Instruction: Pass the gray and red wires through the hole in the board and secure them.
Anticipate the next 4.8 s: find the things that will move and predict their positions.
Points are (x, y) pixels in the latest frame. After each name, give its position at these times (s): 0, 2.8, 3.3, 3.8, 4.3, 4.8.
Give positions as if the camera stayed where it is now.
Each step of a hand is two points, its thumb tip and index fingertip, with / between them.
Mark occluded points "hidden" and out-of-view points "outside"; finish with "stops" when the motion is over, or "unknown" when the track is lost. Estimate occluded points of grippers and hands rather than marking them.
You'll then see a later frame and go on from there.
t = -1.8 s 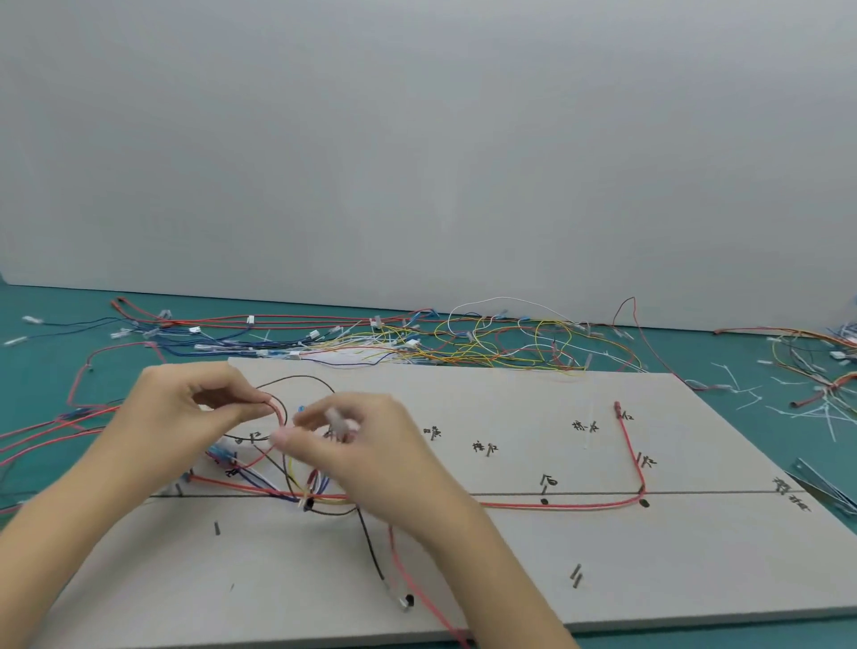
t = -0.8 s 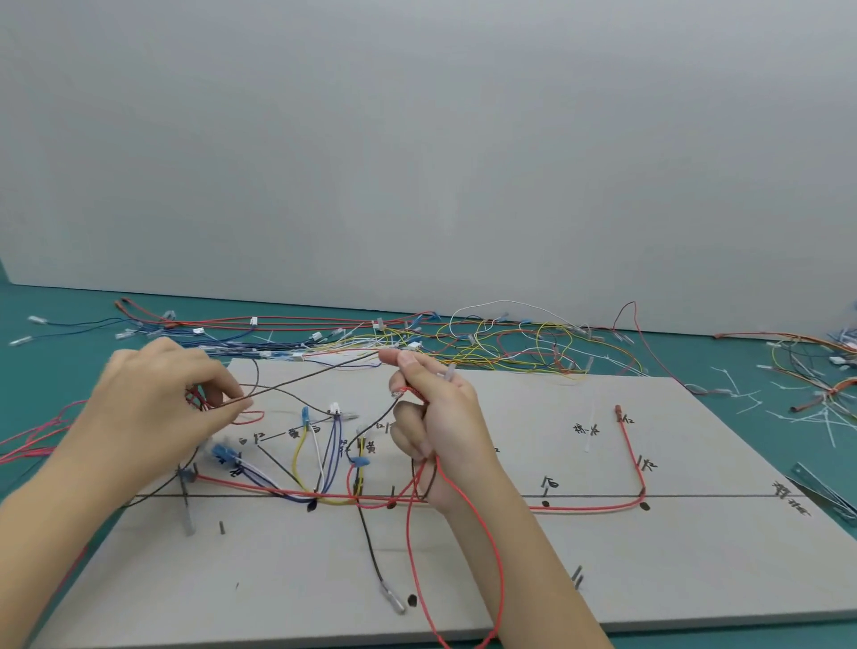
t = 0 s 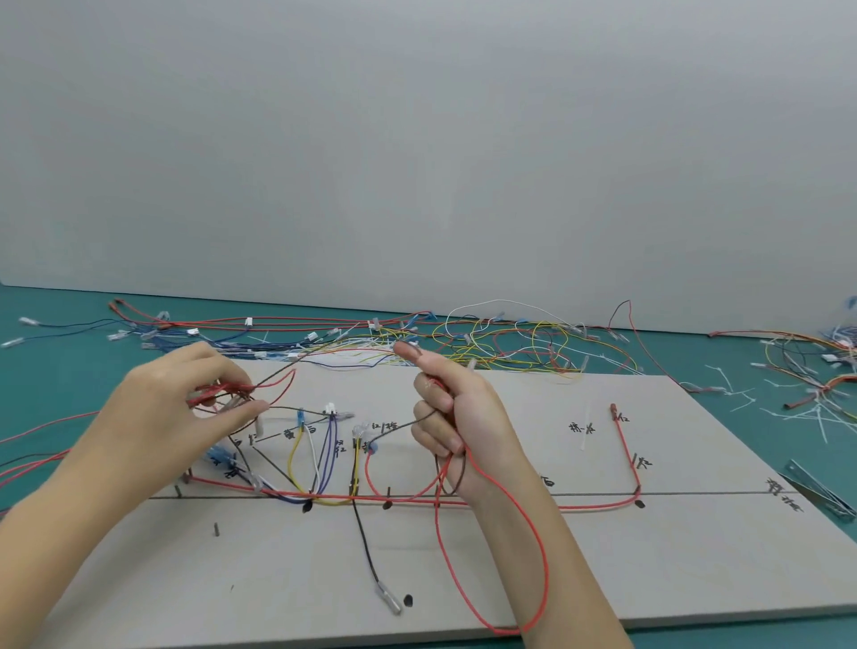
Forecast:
red and gray wire assembly: (455, 455) (495, 432) (492, 431) (477, 422) (471, 428) (472, 431)
bunch of red and gray wires with blue connectors: (54, 458) hidden (78, 477) (61, 458) stops
right hand: (420, 360)/(391, 349) (484, 357)/(477, 346) (477, 357)/(471, 349) (467, 346)/(459, 340) (446, 340)/(432, 333) (448, 340)/(429, 327)

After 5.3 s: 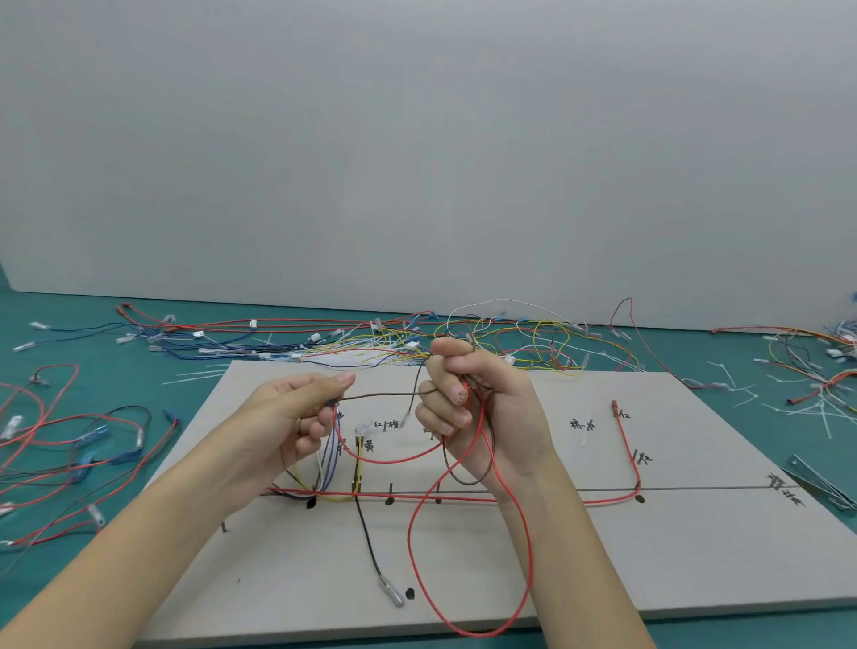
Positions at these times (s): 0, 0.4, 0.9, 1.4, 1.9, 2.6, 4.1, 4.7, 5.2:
red and gray wire assembly: (471, 435) (466, 428) (375, 477) (405, 483) (438, 487) (434, 427) (371, 419) (395, 398) (437, 499)
left hand: (357, 378)/(337, 397) (357, 390)/(330, 378) (318, 355)/(316, 352) (310, 355)/(314, 344) (345, 386)/(345, 362) (323, 354)/(316, 404) (319, 368)/(310, 412) (316, 437)/(327, 471) (353, 528)/(296, 551)
right hand: (442, 364)/(428, 344) (447, 375)/(420, 355) (403, 547)/(303, 420) (434, 345)/(411, 340) (373, 428)/(341, 424) (390, 385)/(354, 404) (376, 420)/(359, 442) (394, 396)/(364, 417) (361, 451)/(362, 480)

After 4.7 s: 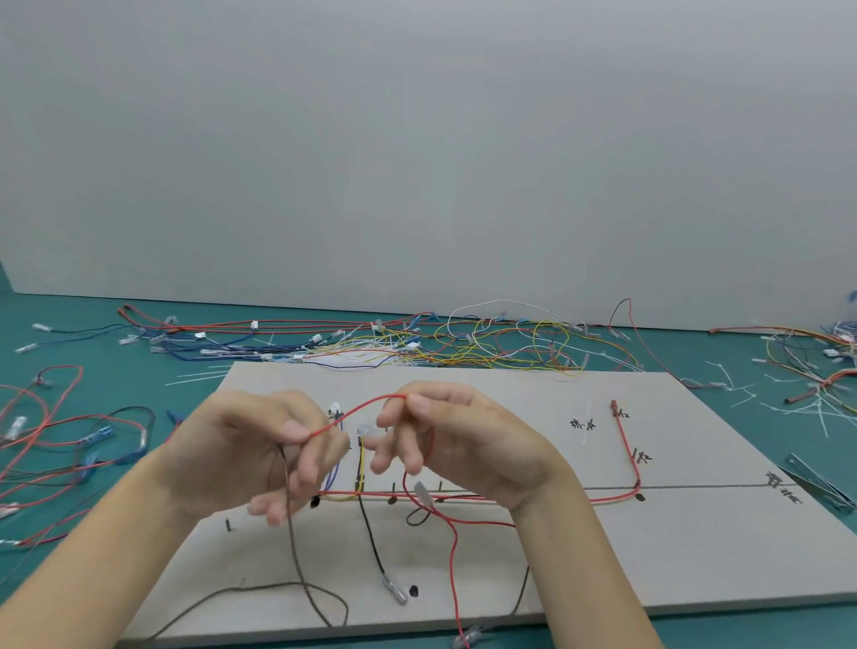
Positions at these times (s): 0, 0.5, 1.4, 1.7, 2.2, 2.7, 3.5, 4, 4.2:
red and gray wire assembly: (399, 397) (442, 496) (446, 512) (401, 489) (395, 465) (389, 468) (395, 481) (408, 492) (407, 489)
left hand: (322, 436)/(334, 469) (361, 524)/(306, 546) (228, 475)/(218, 484) (215, 507)/(207, 506) (238, 525)/(226, 513) (242, 518)/(230, 514) (238, 518)/(236, 516) (274, 525)/(253, 517) (287, 534)/(262, 519)
right hand: (398, 396)/(369, 416) (365, 450)/(367, 478) (354, 459)/(354, 489) (355, 480)/(360, 494) (380, 479)/(365, 467) (390, 475)/(381, 471) (396, 479)/(384, 475) (407, 491)/(423, 496) (407, 484)/(425, 492)

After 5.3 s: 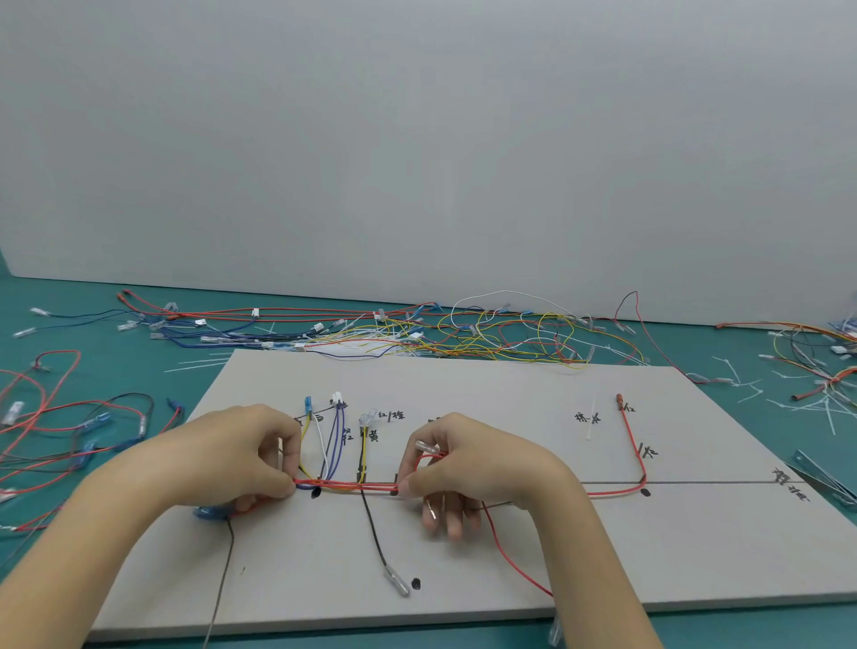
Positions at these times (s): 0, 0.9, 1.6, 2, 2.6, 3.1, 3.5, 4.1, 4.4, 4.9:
red and gray wire assembly: (402, 484) (403, 479) (401, 475) (390, 495) (411, 472) (420, 456) (415, 468) (417, 477) (424, 469) (421, 458)
left hand: (289, 486)/(288, 481) (292, 480)/(297, 470) (296, 477)/(306, 476) (303, 483)/(319, 476) (372, 485)/(362, 470) (381, 474)/(370, 465) (394, 472)/(390, 470) (388, 457)/(379, 463) (386, 452)/(379, 462) (379, 451)/(379, 456)
right hand: (407, 487)/(405, 486) (408, 480)/(406, 481) (403, 479)/(403, 477) (392, 504)/(400, 499) (411, 451)/(423, 465) (431, 430)/(433, 440) (411, 441)/(414, 450) (429, 493)/(429, 495) (449, 478)/(450, 483) (437, 453)/(443, 454)

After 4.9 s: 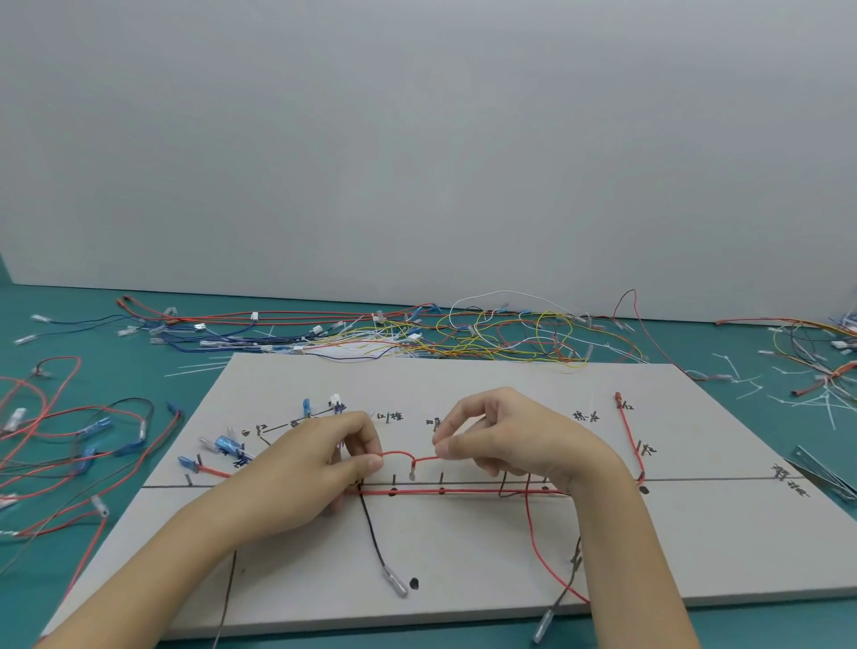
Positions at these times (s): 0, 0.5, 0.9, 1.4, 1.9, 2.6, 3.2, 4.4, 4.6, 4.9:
red and gray wire assembly: (419, 459) (417, 454) (424, 456) (418, 455) (407, 442) (399, 447) (404, 440) stops
left hand: (377, 452)/(377, 457) (373, 452)/(371, 457) (370, 476)/(375, 467) (378, 478)/(382, 485) (386, 465)/(396, 443) (385, 459)/(402, 443) (392, 453)/(417, 443) (419, 417)/(409, 426) (415, 418)/(411, 428) (414, 415)/(417, 428)
right hand: (435, 453)/(441, 454) (427, 452)/(430, 473) (440, 452)/(445, 472) (438, 457)/(444, 469) (427, 446)/(431, 451) (402, 443)/(402, 463) (405, 447)/(402, 459) (411, 437)/(409, 449) stops

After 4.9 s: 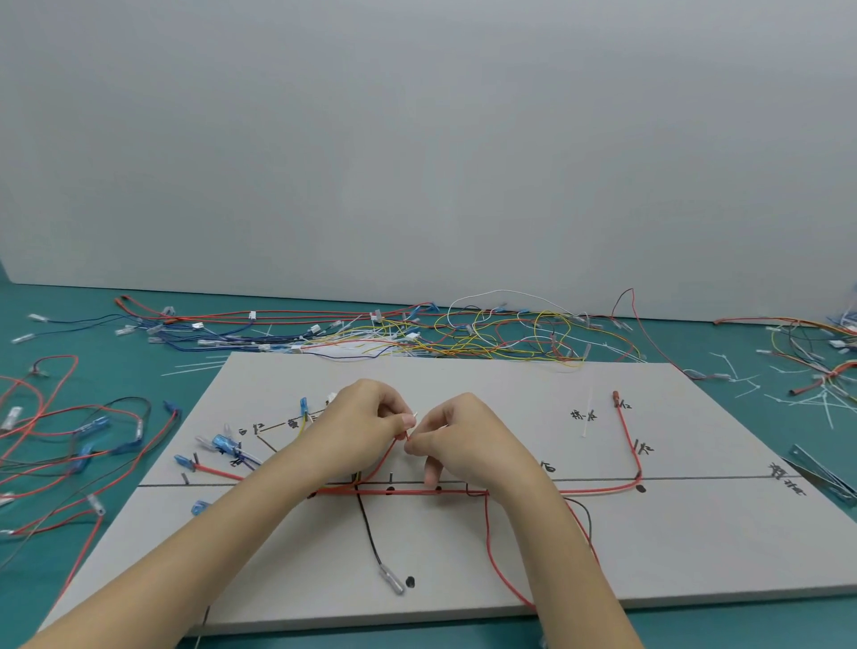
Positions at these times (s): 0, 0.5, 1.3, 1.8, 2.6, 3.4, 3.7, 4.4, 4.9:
red and gray wire assembly: (406, 435) (411, 432) (408, 434) (409, 422) (419, 437) (396, 439) (400, 429) (410, 427) (416, 454)
left hand: (411, 413)/(414, 427) (408, 411)/(418, 426) (412, 408)/(418, 418) (371, 410)/(373, 409) (360, 474)/(358, 469) (347, 475)/(346, 431) (314, 495)/(310, 482) (312, 478)/(316, 462) (311, 474)/(333, 472)
right hand: (410, 439)/(408, 453) (413, 441)/(413, 451) (414, 446)/(408, 457) (417, 436)/(414, 441) (429, 439)/(434, 455) (394, 427)/(410, 432) (404, 418)/(418, 431) (416, 420)/(434, 431) (422, 447)/(443, 456)

